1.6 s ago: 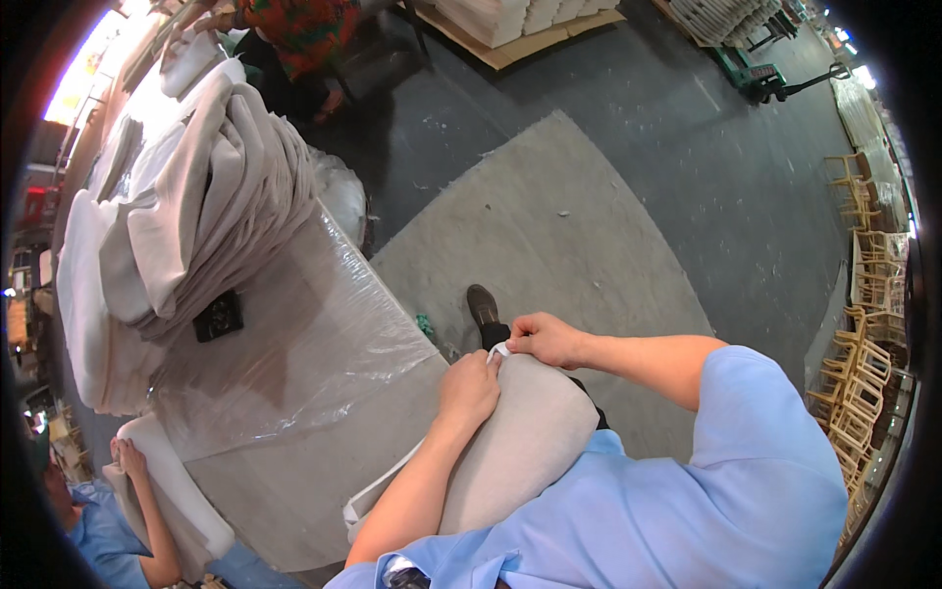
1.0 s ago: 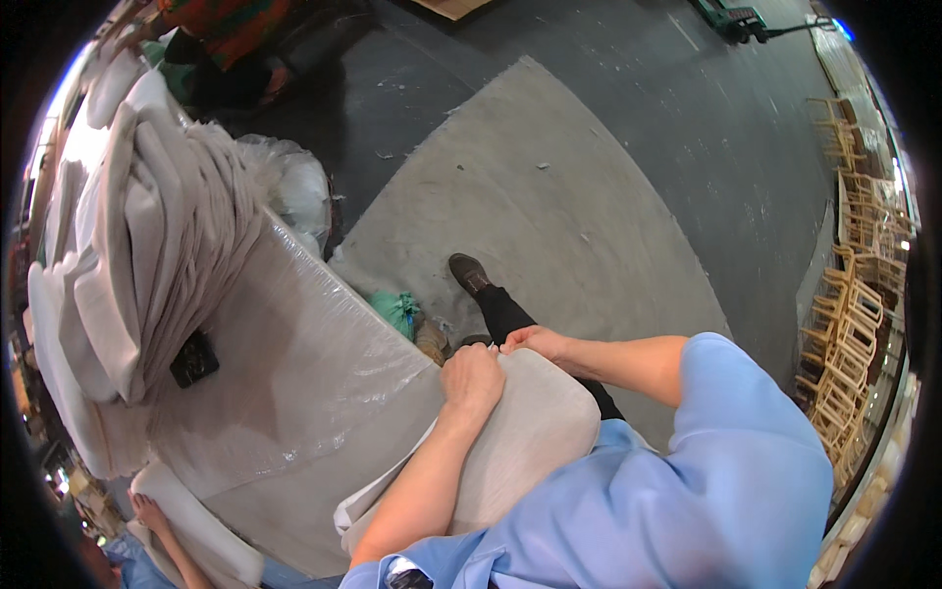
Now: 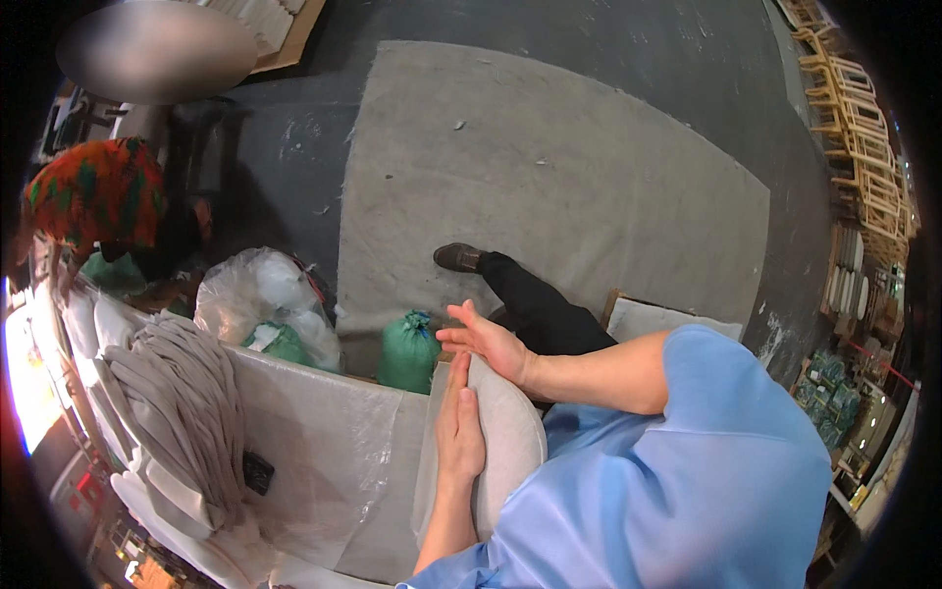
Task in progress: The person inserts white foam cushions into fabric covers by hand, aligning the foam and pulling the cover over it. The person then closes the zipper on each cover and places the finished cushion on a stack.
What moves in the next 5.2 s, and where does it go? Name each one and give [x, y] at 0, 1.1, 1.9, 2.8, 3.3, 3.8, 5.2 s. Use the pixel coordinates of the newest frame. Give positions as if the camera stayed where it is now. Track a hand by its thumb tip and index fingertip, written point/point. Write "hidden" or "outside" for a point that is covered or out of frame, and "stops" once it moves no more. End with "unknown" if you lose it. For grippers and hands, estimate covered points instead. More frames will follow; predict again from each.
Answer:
foam cushion in gray fabric cover: [500, 456] [503, 459] [493, 464] [482, 457] [497, 450] [487, 444] [359, 555]
left hand: [462, 387]/[470, 360] [473, 375]/[465, 339] [414, 368]/[411, 338] [396, 388]/[379, 360] [413, 381]/[398, 349] [443, 427]/[428, 389] [342, 587]/[320, 550]
right hand: [467, 297]/[445, 311] [460, 308]/[448, 326] [462, 362]/[439, 389] [444, 302]/[425, 350] [456, 307]/[446, 364] [417, 310]/[431, 334] outside

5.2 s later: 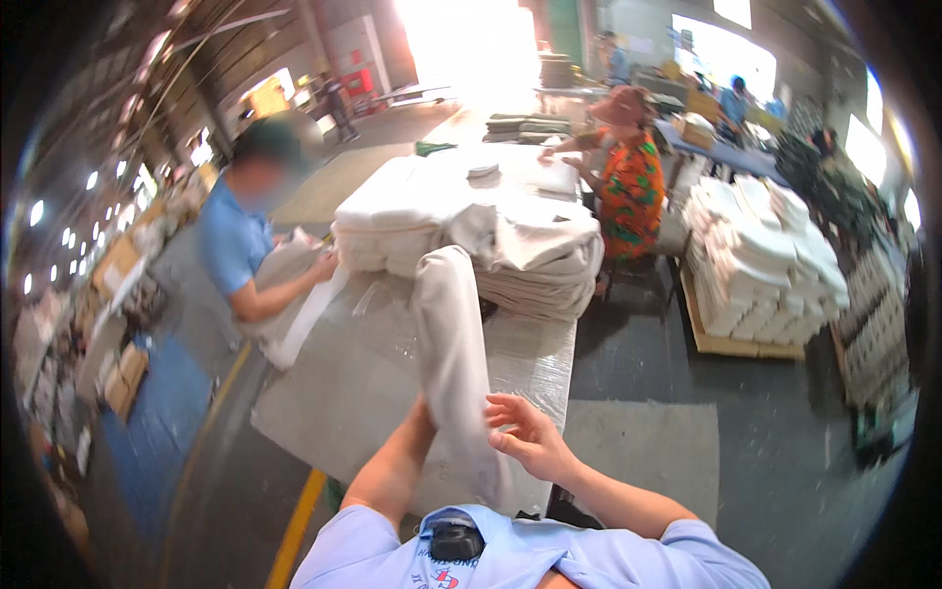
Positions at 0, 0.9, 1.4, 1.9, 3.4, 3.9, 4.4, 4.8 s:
foam cushion in gray fabric cover: [456, 368] [532, 472] [548, 471] [552, 475] [543, 487] [524, 497] [545, 515] [534, 523]
left hand: [436, 340]/[460, 338] [537, 461]/[536, 466] [610, 461]/[590, 463] [602, 473]/[585, 462] [585, 482]/[582, 480] [567, 481]/[560, 480] [582, 492]/[575, 492] [572, 493]/[563, 492]
right hand: [491, 436]/[497, 395] [557, 475]/[555, 471] [566, 480]/[552, 481] [578, 474]/[566, 475] [579, 485]/[571, 481] [560, 484]/[553, 481] [578, 493]/[571, 490] [559, 498]/[554, 497]

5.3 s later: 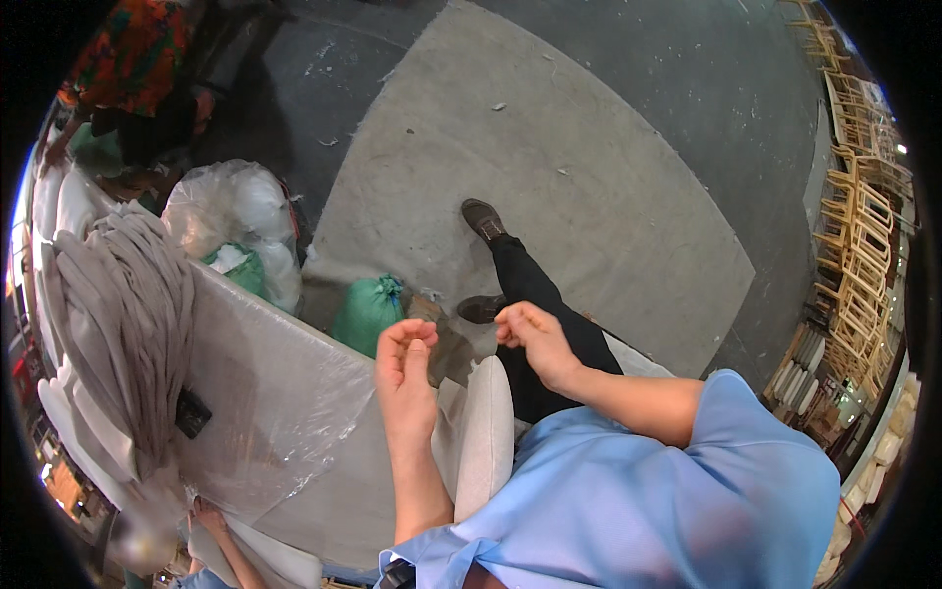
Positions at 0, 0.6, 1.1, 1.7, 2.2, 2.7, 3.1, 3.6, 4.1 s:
foam cushion in gray fabric cover: [483, 456] [506, 453] [485, 471] [458, 473] [463, 462] [456, 478] [463, 480] [466, 495] outside
left hand: [418, 338]/[423, 323] [422, 314]/[411, 283] [430, 444]/[419, 431] [383, 466]/[387, 466] [437, 473]/[448, 467] [433, 479]/[444, 479] [443, 480]/[456, 479] [477, 496]/[481, 487] [448, 571]/[424, 551]
right hand: [504, 311]/[493, 333] [468, 311]/[462, 366] [414, 323]/[430, 384] [346, 402]/[357, 376] [380, 412]/[380, 385] [367, 411]/[368, 391] [372, 412]/[374, 391] [365, 379]/[343, 331] outside/[227, 554]

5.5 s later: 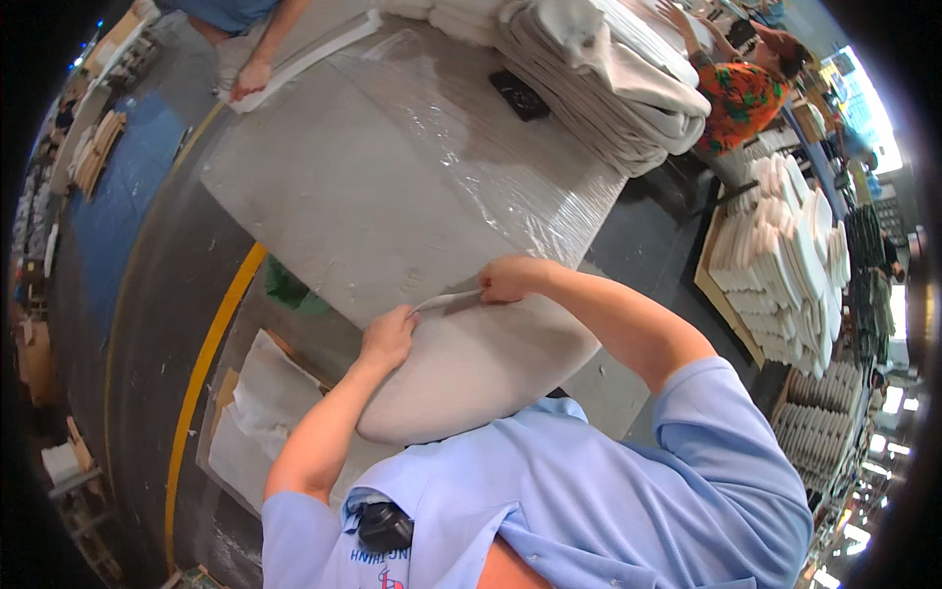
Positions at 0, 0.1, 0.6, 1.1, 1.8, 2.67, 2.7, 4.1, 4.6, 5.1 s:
foam cushion in gray fabric cover: [474, 365] [471, 365] [471, 364] [479, 362] [473, 362] [475, 360] [473, 357] [481, 297] [478, 298] [472, 299]
left hand: [418, 315]/[411, 319] [415, 315]/[408, 320] [411, 311]/[401, 319] [364, 396]/[343, 387] [370, 388]/[355, 397] [356, 361]/[359, 375] [355, 359]/[356, 373] [462, 260]/[473, 251] [456, 266]/[473, 265] [473, 259]/[476, 242]
right hand: [483, 297]/[481, 287] [478, 296]/[479, 289] [475, 286]/[477, 283] [570, 275]/[580, 271] [547, 294]/[571, 302] [532, 275]/[547, 300] [535, 269]/[545, 295] [569, 176]/[535, 171] [536, 252]/[522, 226] [518, 249]/[501, 239]

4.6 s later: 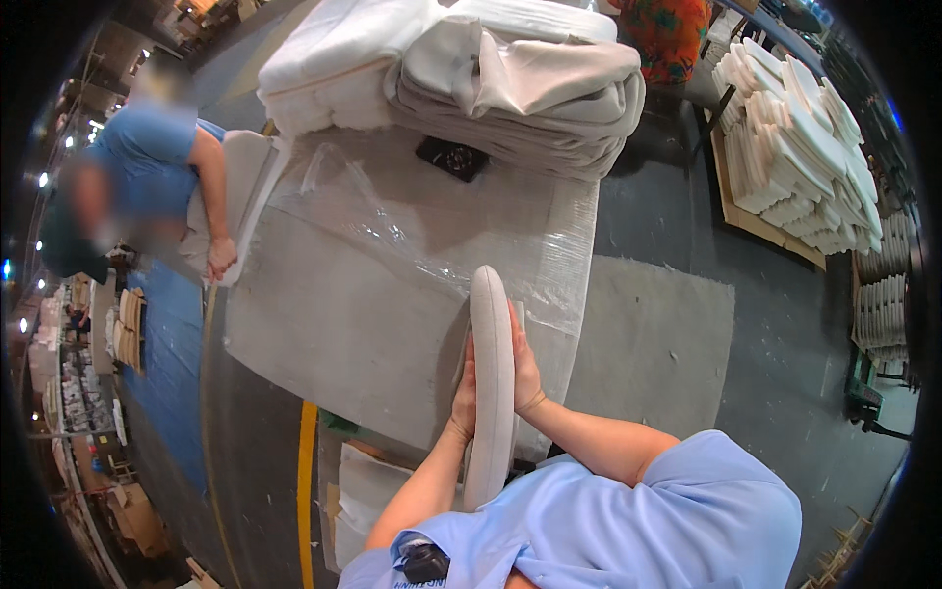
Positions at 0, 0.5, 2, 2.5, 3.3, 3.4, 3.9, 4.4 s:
foam cushion in gray fabric cover: [492, 386] [491, 383] [513, 417] [449, 423] [429, 409] [429, 418] [435, 387] [431, 380]
left hand: [462, 361]/[482, 346] [471, 353]/[473, 328] [431, 444]/[433, 457] [339, 477]/[364, 447] [283, 378]/[305, 351] [284, 358]/[308, 335] [306, 316]/[334, 288] [332, 321]/[330, 311]
right hand: [520, 330]/[505, 298] [514, 317]/[498, 308] [505, 315]/[535, 307] [558, 278]/[555, 299] [549, 423]/[545, 419] [525, 439]/[522, 425] [365, 321]/[350, 300] [338, 299]/[338, 297]

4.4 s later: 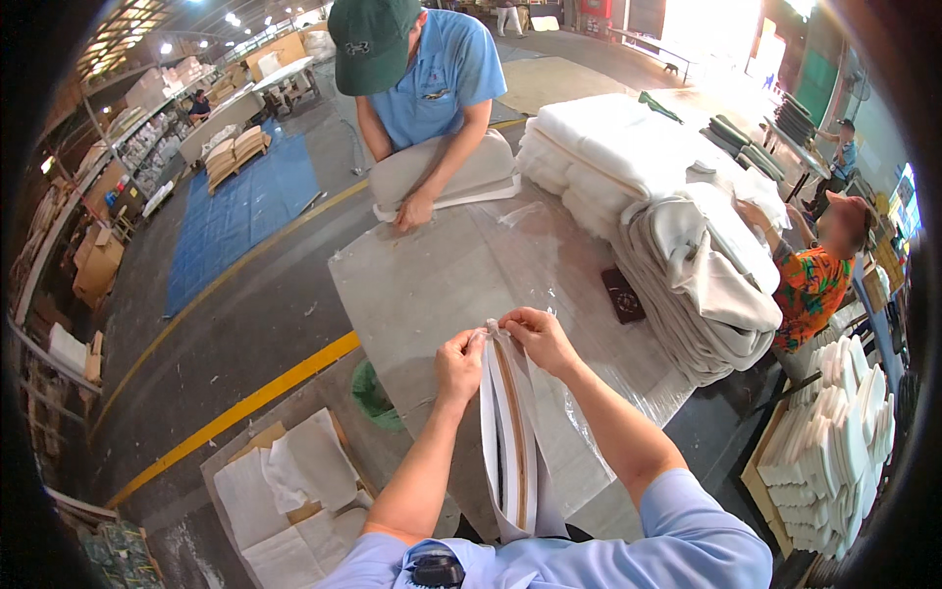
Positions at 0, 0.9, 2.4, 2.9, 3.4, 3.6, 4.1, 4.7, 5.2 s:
foam cushion in gray fabric cover: [514, 434] [525, 434] [526, 448] [522, 424] [517, 444] [506, 448] [529, 421] [551, 431] [558, 428]
left hand: [485, 337]/[484, 328] [492, 283]/[488, 294] [513, 306]/[525, 317] [495, 299]/[495, 308] [387, 431]/[401, 425] [406, 480]/[418, 476] [517, 511]/[494, 466] [555, 404]/[545, 357] [588, 331]/[591, 323]
right hand: [505, 327]/[501, 325] [499, 334]/[494, 328] [513, 344]/[509, 338] [634, 448]/[617, 436] [629, 424]/[611, 421] [630, 349]/[606, 363] [584, 297]/[571, 299] [603, 347]/[598, 338] [595, 338]/[593, 348]

